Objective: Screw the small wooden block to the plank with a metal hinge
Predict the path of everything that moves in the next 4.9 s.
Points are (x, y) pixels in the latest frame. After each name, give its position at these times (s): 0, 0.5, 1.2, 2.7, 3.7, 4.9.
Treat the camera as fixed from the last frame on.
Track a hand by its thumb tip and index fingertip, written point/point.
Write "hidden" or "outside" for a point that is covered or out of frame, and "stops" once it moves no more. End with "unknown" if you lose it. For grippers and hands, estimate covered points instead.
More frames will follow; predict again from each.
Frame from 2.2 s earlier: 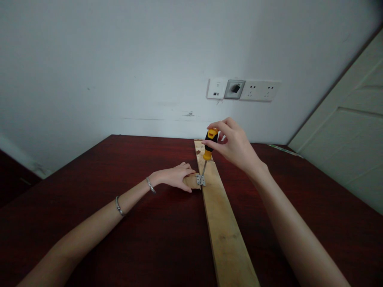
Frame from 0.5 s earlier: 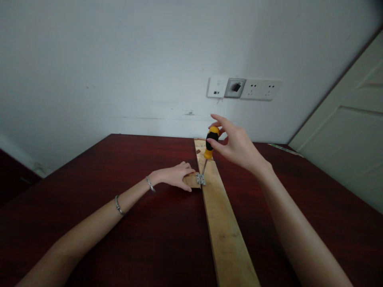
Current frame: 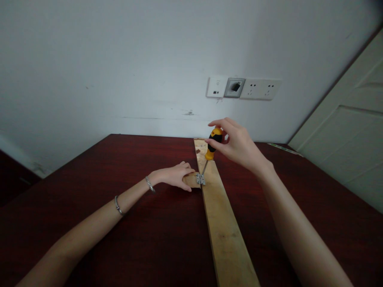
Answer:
left hand: (192, 192)/(197, 175) (191, 193)/(197, 174) (191, 193)/(196, 173) (192, 194)/(196, 175) (192, 193)/(197, 174) (190, 174)/(192, 172)

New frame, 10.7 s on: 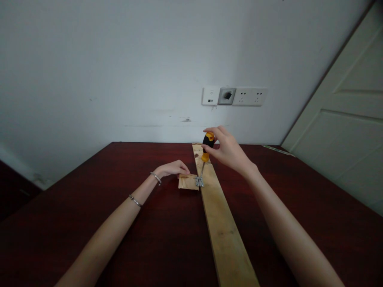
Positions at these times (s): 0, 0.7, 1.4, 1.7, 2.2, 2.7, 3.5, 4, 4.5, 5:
yellow and black screwdriver: (206, 151) (206, 151) (206, 152) (204, 153) (206, 151) (206, 152) (205, 151) (206, 149) (218, 143) (227, 154)
right hand: (204, 145)/(203, 133) (206, 145)/(203, 130) (207, 146)/(200, 133) (201, 147)/(199, 136) (202, 145)/(202, 137) (201, 145)/(200, 135) (205, 146)/(201, 131) (209, 143)/(204, 128) (219, 131)/(218, 117) (224, 135)/(221, 132)

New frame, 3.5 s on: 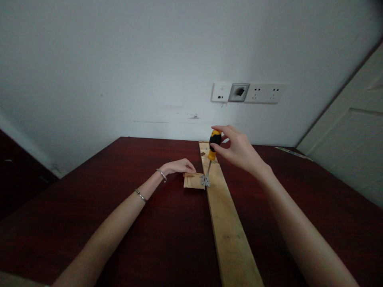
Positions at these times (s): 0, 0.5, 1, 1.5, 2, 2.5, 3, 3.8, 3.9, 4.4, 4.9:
yellow and black screwdriver: (213, 150) (215, 148) (228, 143) (236, 154) (233, 168) (230, 171) (228, 172) (231, 171) stops
right hand: (214, 145)/(211, 129) (218, 142)/(213, 126) (230, 129)/(230, 115) (234, 134)/(231, 130) (223, 149)/(221, 151) (220, 150)/(218, 153) (219, 152)/(217, 151) unknown

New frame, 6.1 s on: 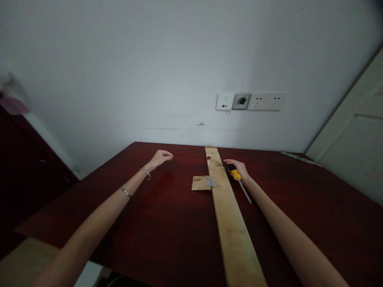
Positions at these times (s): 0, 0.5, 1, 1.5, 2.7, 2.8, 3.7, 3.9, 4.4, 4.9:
yellow and black screwdriver: (237, 177) (237, 178) (237, 178) (237, 175) (224, 157) (223, 156) (221, 158) stops
small metal screw: (172, 159) (130, 172) (133, 172) stops
left hand: (172, 158)/(173, 159) (136, 171)/(138, 168) (140, 172)/(141, 168) (153, 161)/(151, 151) (208, 193)/(208, 179) stops
right hand: (227, 159)/(225, 160) (228, 164)/(225, 162) (228, 163)/(224, 162) (234, 158)/(232, 157) (221, 146)/(227, 135) (221, 146)/(227, 135) (217, 149)/(222, 139) (217, 149)/(221, 139) (214, 153)/(218, 141) (219, 154)/(216, 141)

